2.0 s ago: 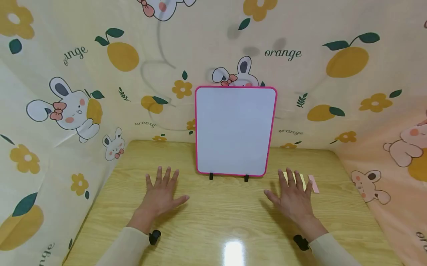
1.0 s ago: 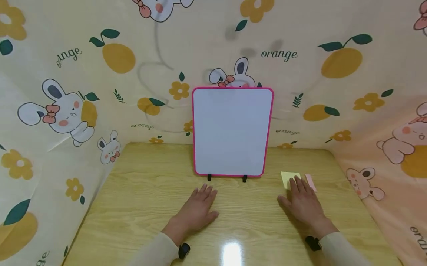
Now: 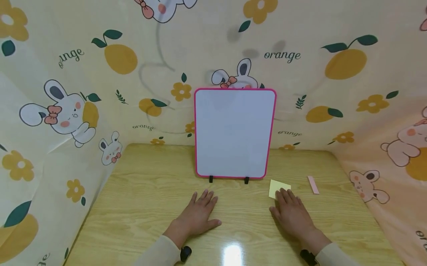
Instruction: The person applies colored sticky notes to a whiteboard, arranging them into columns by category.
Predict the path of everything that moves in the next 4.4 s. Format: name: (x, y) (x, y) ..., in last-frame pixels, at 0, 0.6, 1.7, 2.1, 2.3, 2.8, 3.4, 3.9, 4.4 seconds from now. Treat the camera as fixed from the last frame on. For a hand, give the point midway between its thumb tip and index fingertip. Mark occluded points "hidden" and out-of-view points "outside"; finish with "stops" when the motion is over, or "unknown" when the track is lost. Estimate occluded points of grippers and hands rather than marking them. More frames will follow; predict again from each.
yellow sticky note pad: (280, 189) (244, 196) (223, 196) (223, 196) (223, 196) (223, 197) (223, 201) (223, 204) hidden
right hand: (277, 199) (247, 207) (226, 208) (232, 204) (232, 204) (233, 203) (237, 200) (237, 200) (240, 199)

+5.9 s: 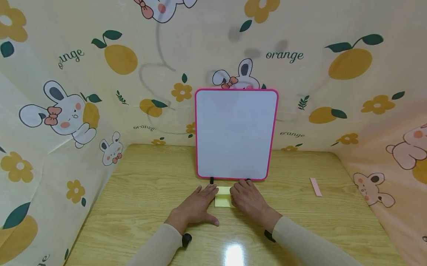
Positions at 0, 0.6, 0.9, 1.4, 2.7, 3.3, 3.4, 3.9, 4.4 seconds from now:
yellow sticky note: (225, 191) (224, 190) (224, 189) (225, 189) (225, 183) (225, 182) (225, 182) (227, 175) (226, 151)
left hand: (223, 205) (220, 206) (218, 210) (225, 215) (225, 216) unknown
right hand: (239, 195) (239, 194) (239, 194) (239, 192) (239, 180) (239, 179) (240, 178) (241, 176) (241, 156)

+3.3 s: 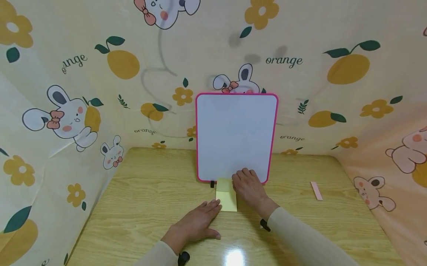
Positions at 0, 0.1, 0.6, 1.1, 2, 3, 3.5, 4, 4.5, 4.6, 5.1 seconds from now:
yellow sticky note: (225, 185) (226, 185) (228, 178) (226, 154) (222, 126) stops
right hand: (240, 182) (240, 182) (242, 179) (241, 159) (235, 133) (235, 132) (234, 136) (234, 137) (231, 137) (231, 138) (231, 141)

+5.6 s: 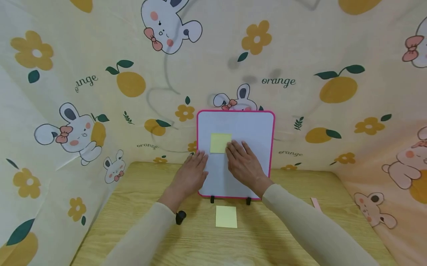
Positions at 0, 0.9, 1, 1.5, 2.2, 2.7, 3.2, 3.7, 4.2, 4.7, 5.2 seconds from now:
left hand: (212, 165) (218, 148) (217, 148) (217, 148) (218, 149) (218, 150) (224, 150) (222, 148) (219, 151) (220, 160) (219, 165)
right hand: (232, 155) (233, 157) (232, 154) (226, 148) (233, 154) (224, 148) (230, 149) (229, 148) (230, 149) (231, 161) (231, 164)

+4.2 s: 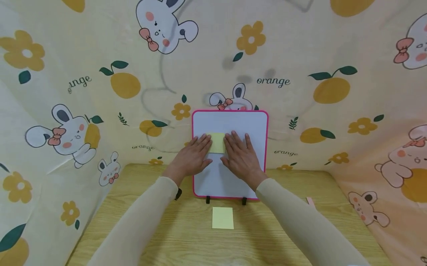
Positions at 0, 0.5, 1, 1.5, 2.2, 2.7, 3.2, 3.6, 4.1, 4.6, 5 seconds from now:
left hand: (215, 152) (217, 160) (215, 165) (214, 167) (213, 191) (218, 217) unknown
right hand: (227, 149) (227, 161) (227, 164) (229, 167) (237, 182) (234, 210) (231, 224) stops

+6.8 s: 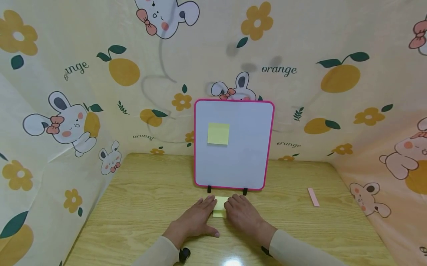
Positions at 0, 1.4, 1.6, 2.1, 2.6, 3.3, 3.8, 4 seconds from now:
yellow sticky note: (221, 203) (221, 199) (221, 199) (221, 196) (222, 192) (226, 168) (220, 157) (218, 157)
right hand: (235, 211) (233, 202) (233, 202) (234, 195) (234, 189) (240, 173) (233, 164) (230, 164)

